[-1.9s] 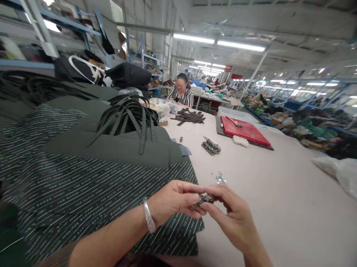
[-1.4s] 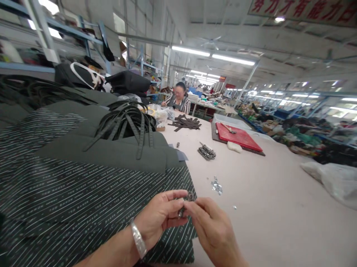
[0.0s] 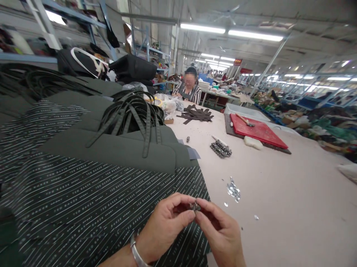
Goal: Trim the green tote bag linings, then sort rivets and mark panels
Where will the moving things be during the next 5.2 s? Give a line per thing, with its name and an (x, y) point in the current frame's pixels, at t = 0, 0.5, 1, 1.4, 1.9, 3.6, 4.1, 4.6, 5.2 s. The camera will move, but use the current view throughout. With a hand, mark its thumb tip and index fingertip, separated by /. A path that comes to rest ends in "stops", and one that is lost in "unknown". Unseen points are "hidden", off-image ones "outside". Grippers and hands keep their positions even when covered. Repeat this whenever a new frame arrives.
green tote panel with handle and printed lining: (114, 171) (114, 171) (114, 171) (114, 171) (114, 171) (130, 175) (111, 181) (134, 205) (164, 217)
small bunch of dark metal snaps: (193, 207) (187, 216) (172, 203) (160, 203) (163, 213) hidden (71, 127) (118, 157) hidden
left hand: (197, 212)/(199, 205) (194, 221)/(197, 220) (172, 210)/(178, 206) (159, 204)/(167, 189) (162, 209)/(175, 200) (100, 141)/(94, 136) (93, 135)/(84, 134) (136, 167)/(127, 166) (158, 190)/(162, 176)
right hand: (197, 213)/(196, 201) (195, 219)/(192, 211) (179, 206)/(178, 199) (168, 208)/(167, 203) (169, 208)/(165, 215) unknown

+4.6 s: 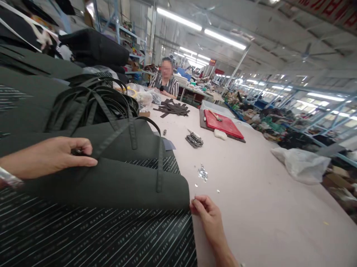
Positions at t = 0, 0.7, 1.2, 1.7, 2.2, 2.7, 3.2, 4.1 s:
green tote panel with handle and printed lining: (103, 204) (129, 202) (130, 202) (128, 208) (125, 215) (124, 215) (123, 216) (128, 214)
single metal snap: hidden (149, 208) (146, 211) (143, 216) (142, 226) (141, 227) (138, 229) (139, 232)
left hand: (103, 162)/(92, 162) (131, 183)/(135, 170) (137, 185)/(140, 169) unknown
right hand: (195, 199)/(193, 200) (150, 212)/(149, 211) (148, 213)/(147, 213) (144, 220)/(142, 219) (145, 229)/(141, 229) (144, 230)/(140, 232) (143, 229)/(138, 233) (142, 229)/(142, 237)

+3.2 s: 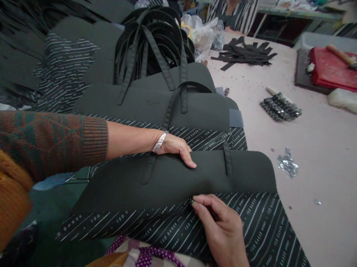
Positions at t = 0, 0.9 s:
left hand: (196, 170)/(195, 169) (196, 179)/(194, 179)

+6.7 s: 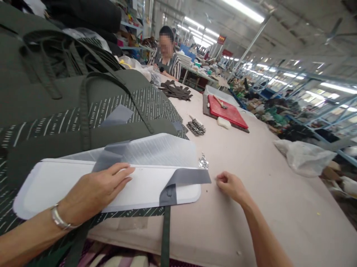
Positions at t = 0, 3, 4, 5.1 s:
green tote panel with handle and printed lining: (120, 178) (140, 179) (141, 183) (141, 183)
left hand: (124, 178)/(132, 170) (122, 187)/(137, 178) (128, 187)/(137, 178) (128, 186)/(137, 177)
right hand: (219, 181)/(216, 179) (208, 177)/(208, 174) (142, 171)/(138, 170) (139, 169)/(138, 173)

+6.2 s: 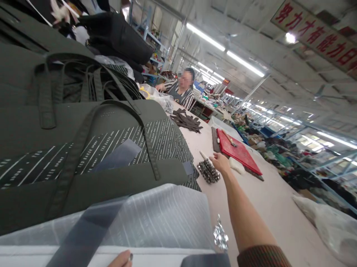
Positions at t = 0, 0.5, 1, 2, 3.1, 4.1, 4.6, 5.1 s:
green tote panel with handle and printed lining: hidden hidden (107, 254) outside outside outside (95, 265) outside
white rod tool with metal tip: (205, 159) (203, 156) (230, 151) (169, 252) (162, 259) (142, 258) (115, 240) (126, 252)
small silver washer: hidden hidden (132, 254) (132, 261) (131, 261) hidden hidden hidden
right hand: (210, 156)/(213, 155) (203, 152)/(205, 152) (231, 151)/(232, 149) (189, 221)/(187, 230) (182, 221)/(174, 234) (155, 226)/(143, 241) (95, 218)/(91, 236) (102, 238)/(105, 254)

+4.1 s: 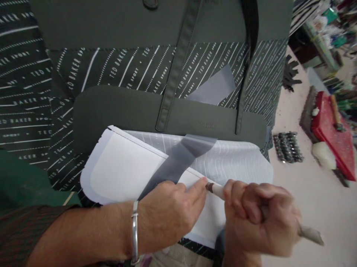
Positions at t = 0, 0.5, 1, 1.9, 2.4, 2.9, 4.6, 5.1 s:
green tote panel with handle and printed lining: (178, 174) (180, 172) (202, 188) (203, 195) (204, 196) (208, 193) hidden hidden
white rod tool with metal tip: (257, 208) (229, 182) (219, 187) (248, 200) hidden (277, 234) hidden hidden
left hand: (197, 207)/(207, 193) (192, 202)/(198, 196) (197, 208)/(200, 206) (204, 205)/(211, 195) (202, 205)/(207, 199) (203, 206)/(209, 199) unknown
right hand: (271, 188)/(260, 196) (213, 151)/(200, 163) (203, 166)/(199, 176) (227, 182)/(219, 186) unknown

